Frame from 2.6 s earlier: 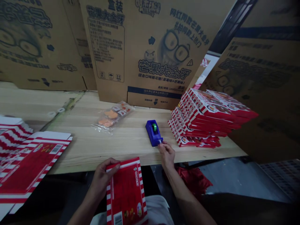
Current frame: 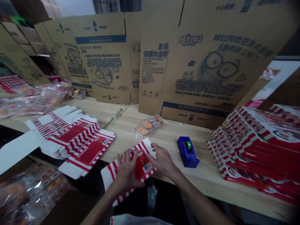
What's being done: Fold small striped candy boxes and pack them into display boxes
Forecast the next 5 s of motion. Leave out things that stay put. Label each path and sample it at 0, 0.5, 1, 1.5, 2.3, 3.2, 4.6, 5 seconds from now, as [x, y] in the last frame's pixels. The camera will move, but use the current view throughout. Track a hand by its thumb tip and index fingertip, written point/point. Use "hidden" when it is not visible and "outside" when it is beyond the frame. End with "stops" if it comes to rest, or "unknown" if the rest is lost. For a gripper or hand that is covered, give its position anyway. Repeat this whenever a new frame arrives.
red striped candy box: [130, 169] [136, 172] [151, 171] [157, 169] [156, 189] [158, 195] [156, 183] [147, 187]
left hand: [140, 184]/[136, 151] [145, 181]/[142, 152] [149, 170]/[146, 155] [149, 172]/[150, 176] [146, 167]/[147, 161] unknown
right hand: [148, 155]/[148, 147] [153, 152]/[153, 152] [159, 168]/[158, 161] [166, 154]/[166, 156] [168, 166]/[165, 164] [167, 170]/[168, 168] [197, 166]/[196, 167] [184, 170]/[184, 174]

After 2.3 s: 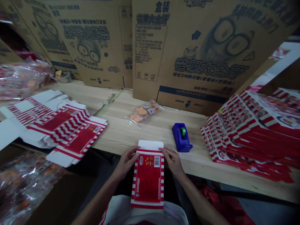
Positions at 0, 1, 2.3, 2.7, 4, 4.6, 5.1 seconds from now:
red striped candy box: [149, 176] [150, 181] [148, 172] [138, 176] [126, 139] [113, 148] [119, 152]
clear candy packet: [144, 111] [144, 111] [144, 111] [144, 111] [141, 112] [149, 136] [149, 136]
right hand: [162, 151]/[159, 150] [161, 156]/[161, 154] [190, 151]/[189, 152] [177, 155]/[177, 159] [133, 102]/[134, 101] [142, 123]/[141, 125] [154, 126]/[154, 124]

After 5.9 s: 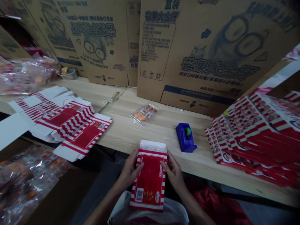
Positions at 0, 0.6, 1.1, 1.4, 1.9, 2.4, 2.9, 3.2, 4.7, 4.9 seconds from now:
red striped candy box: [150, 176] [149, 185] [146, 187] [145, 185] [149, 188] [151, 184] [150, 187] [153, 188] outside outside
left hand: [142, 162]/[140, 146] [142, 157]/[138, 156] [140, 160]/[140, 160] [139, 156]/[138, 157] [142, 159]/[142, 163] [148, 158]/[146, 161] [148, 157]/[146, 161] [152, 158]/[150, 162] unknown
right hand: [163, 162]/[164, 151] [159, 159]/[162, 153] [156, 159]/[155, 160] [154, 156]/[156, 157] [158, 163]/[156, 162] [192, 141]/[193, 144] [194, 153]/[192, 157] [174, 158]/[176, 161] outside outside

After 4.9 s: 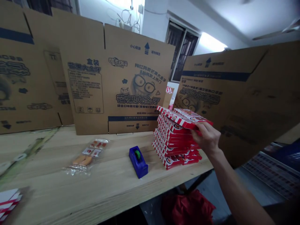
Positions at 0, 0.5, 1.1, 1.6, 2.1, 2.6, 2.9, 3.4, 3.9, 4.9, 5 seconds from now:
red striped candy box: [184, 117] [188, 117] [154, 127] stops
red striped candy box: hidden hidden [84, 193] [94, 211] [98, 223] outside outside outside outside outside outside
right hand: [193, 128]/[193, 125] [190, 127]/[190, 125] [103, 209]/[102, 183] [107, 198]/[107, 198] [110, 199]/[109, 199] [113, 197]/[113, 196] [112, 200]/[112, 190] [109, 204]/[109, 204] [105, 200]/[108, 205] [113, 209]/[114, 208] [114, 210]/[114, 211]

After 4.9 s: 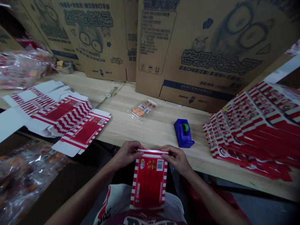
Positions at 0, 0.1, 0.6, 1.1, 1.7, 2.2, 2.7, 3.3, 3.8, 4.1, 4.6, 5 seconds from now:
red striped candy box: [150, 179] [149, 180] [153, 176] [151, 173] [133, 170] [128, 156] [130, 138] [124, 134] [124, 138] [126, 138] [142, 152] [148, 175]
clear candy packet: [143, 109] [143, 109] [143, 109] [143, 109] [143, 109] [143, 109] [144, 109] [158, 119] [152, 124] [148, 124] hidden hidden
left hand: [144, 153]/[144, 153] [145, 153]/[145, 154] [150, 151]/[148, 149] [148, 144]/[145, 141] [152, 147]/[149, 146] [130, 134]/[131, 133] [128, 153]/[128, 128] [131, 143]/[124, 124] [134, 147]/[127, 127] [135, 148]/[128, 128] [140, 145]/[133, 129] [145, 159]/[143, 147]
right hand: [162, 154]/[161, 154] [161, 155]/[161, 156] [192, 136]/[191, 139] [192, 146]/[189, 148] [152, 150]/[157, 152] [139, 132]/[137, 134] [134, 106]/[136, 106] [152, 105]/[149, 107] [143, 122]/[139, 121] [153, 119]/[151, 118] [153, 140]/[160, 136] [161, 155]/[160, 152]

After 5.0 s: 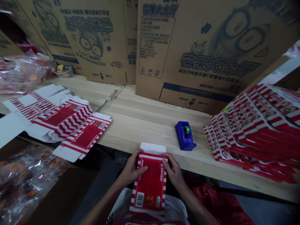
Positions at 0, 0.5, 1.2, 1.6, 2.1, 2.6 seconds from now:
red striped candy box: [150, 179] [148, 183] [145, 182] [146, 184] [150, 183] [150, 183]
left hand: [146, 163]/[144, 151] [140, 158]/[140, 155] [137, 156]/[137, 158] [143, 163]/[145, 157] [149, 157]/[146, 156] [149, 156]/[146, 155]
right hand: [163, 159]/[161, 155] [158, 157]/[156, 157] [154, 153]/[156, 156] [158, 161]/[158, 161] [194, 140]/[193, 141] [194, 149]/[192, 150]

